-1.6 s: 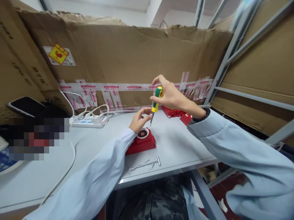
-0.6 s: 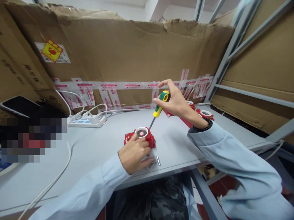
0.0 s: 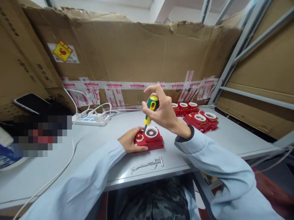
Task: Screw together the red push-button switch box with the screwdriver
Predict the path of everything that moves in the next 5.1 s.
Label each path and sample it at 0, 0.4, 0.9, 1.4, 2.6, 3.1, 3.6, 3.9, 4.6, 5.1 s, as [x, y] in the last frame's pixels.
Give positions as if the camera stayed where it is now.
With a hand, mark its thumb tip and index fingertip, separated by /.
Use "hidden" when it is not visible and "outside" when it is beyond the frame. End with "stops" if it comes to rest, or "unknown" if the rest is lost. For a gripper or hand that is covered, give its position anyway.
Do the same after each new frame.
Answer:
green and yellow screwdriver: [150, 112] [144, 120] [143, 124] [139, 129] [137, 127] [136, 122] [138, 123] [137, 123] [138, 123] [135, 123]
left hand: [147, 148]/[146, 131] [148, 148]/[146, 134] [149, 148]/[148, 136] [149, 148]/[148, 134] [144, 134]/[139, 128] [140, 133]/[139, 126] [141, 133]/[138, 130] [140, 132]/[141, 131] [139, 134]/[139, 131] [141, 136]/[139, 129]
right hand: [145, 103]/[145, 94] [140, 112]/[140, 105] [138, 116]/[136, 111] [126, 113]/[139, 115] [129, 121]/[131, 111] [131, 122]/[133, 115] [132, 122]/[133, 114] [131, 123]/[132, 114] [135, 126]/[128, 116] [134, 127]/[129, 118]

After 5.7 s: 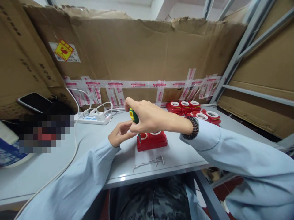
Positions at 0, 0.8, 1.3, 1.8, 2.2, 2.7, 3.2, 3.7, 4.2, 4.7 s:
green and yellow screwdriver: [135, 119] [135, 119] [136, 119] [137, 118] [152, 99] [149, 104] [147, 106] [156, 104] [154, 114] [150, 118]
red switch box cover: [151, 136] [151, 136] [151, 136] [151, 136] [151, 136] [151, 136] [152, 130] [153, 130] [140, 132] [140, 134]
red switch box base: [152, 145] [152, 145] [152, 145] [152, 145] [152, 145] [152, 145] [153, 140] [152, 140] [139, 140] [140, 142]
black square label plate: [154, 131] [154, 131] [154, 131] [154, 131] [154, 131] [154, 131] [154, 123] [155, 122] [134, 126] hidden
white plastic ring: [155, 133] [155, 133] [155, 133] [155, 133] [155, 133] [155, 133] [154, 122] [155, 122] [134, 126] [134, 131]
left hand: [140, 133]/[139, 129] [140, 133]/[137, 132] [140, 143]/[141, 141] [142, 139]/[141, 139] [150, 156]/[148, 154] [143, 145]/[144, 126] [148, 143]/[144, 129] [146, 135]/[158, 118] [141, 131]/[136, 120] [143, 145]/[144, 130]
right hand: [133, 125]/[129, 113] [133, 124]/[131, 113] [135, 128]/[128, 112] [135, 118]/[129, 106] [145, 90]/[148, 82] [143, 99]/[145, 91] [141, 103]/[144, 95] [150, 99]/[154, 92] [148, 109]/[151, 101] [144, 115]/[146, 107]

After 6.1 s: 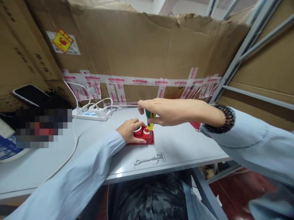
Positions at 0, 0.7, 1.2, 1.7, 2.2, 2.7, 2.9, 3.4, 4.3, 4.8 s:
green and yellow screwdriver: [150, 120] [153, 118] [153, 119] [154, 117] [151, 116] [153, 116] [154, 117] [156, 116] [159, 118] [156, 122]
left hand: [146, 142]/[145, 128] [146, 142]/[145, 127] [146, 142]/[145, 127] [145, 141]/[145, 127] [145, 141]/[145, 127] [146, 141]/[145, 127] [146, 141]/[145, 127] [146, 141]/[145, 127] [146, 141]/[145, 126] [153, 153]/[150, 141]
right hand: [147, 123]/[144, 118] [145, 125]/[143, 112] [147, 116]/[148, 111] [152, 117]/[146, 109] [149, 117]/[146, 110] [149, 119]/[146, 107] [150, 117]/[146, 105] [155, 121]/[148, 108] [152, 110]/[155, 107] [150, 115]/[151, 113]

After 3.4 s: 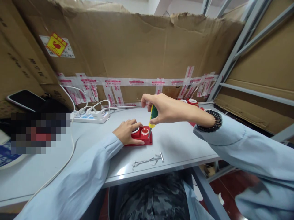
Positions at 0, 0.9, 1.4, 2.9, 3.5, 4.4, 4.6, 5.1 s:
green and yellow screwdriver: [153, 117] [156, 119] [153, 122] [157, 118] [164, 111] [162, 114] [158, 117] [173, 125]
red switch box cover: [141, 133] [141, 133] [140, 131] [141, 118] [149, 108] [147, 112] [144, 116] [155, 120]
black square label plate: hidden hidden hidden [134, 129] [128, 123] [111, 128] stops
white plastic ring: [136, 130] [136, 130] hidden [138, 112] [148, 102] [144, 106] [139, 112] [146, 117]
left hand: [144, 142]/[143, 128] [145, 142]/[143, 127] [152, 154]/[148, 142] [131, 128]/[131, 110] [131, 126]/[131, 121] [118, 132]/[116, 124] [133, 119]/[131, 106] [148, 126]/[152, 110]
right hand: [153, 121]/[145, 109] [149, 111]/[151, 108] [147, 116]/[148, 114] [147, 127]/[146, 116] [153, 116]/[155, 109] [150, 121]/[153, 111] [148, 125]/[150, 113] [159, 104]/[151, 116]

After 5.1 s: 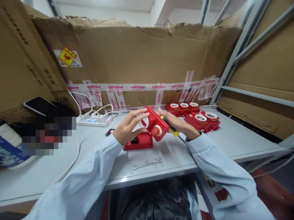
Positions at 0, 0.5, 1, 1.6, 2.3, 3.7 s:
green and yellow screwdriver: [172, 129] [169, 134] [159, 122] [157, 126] [158, 125] [160, 122]
red switch box cover: [153, 123] [153, 129] [147, 120] [143, 127] [144, 124] [149, 118]
white plastic ring: [145, 121] [146, 122] [140, 118] [137, 125] [138, 123] [117, 133]
left hand: [146, 130]/[150, 114] [145, 131]/[149, 112] [139, 121]/[138, 110] [136, 117]/[135, 129] [140, 123]/[140, 119] [131, 135]/[134, 118]
right hand: [158, 108]/[151, 120] [152, 120]/[151, 127] [147, 130]/[148, 110] [148, 134]/[145, 116] [147, 133]/[145, 114] [148, 130]/[151, 107]

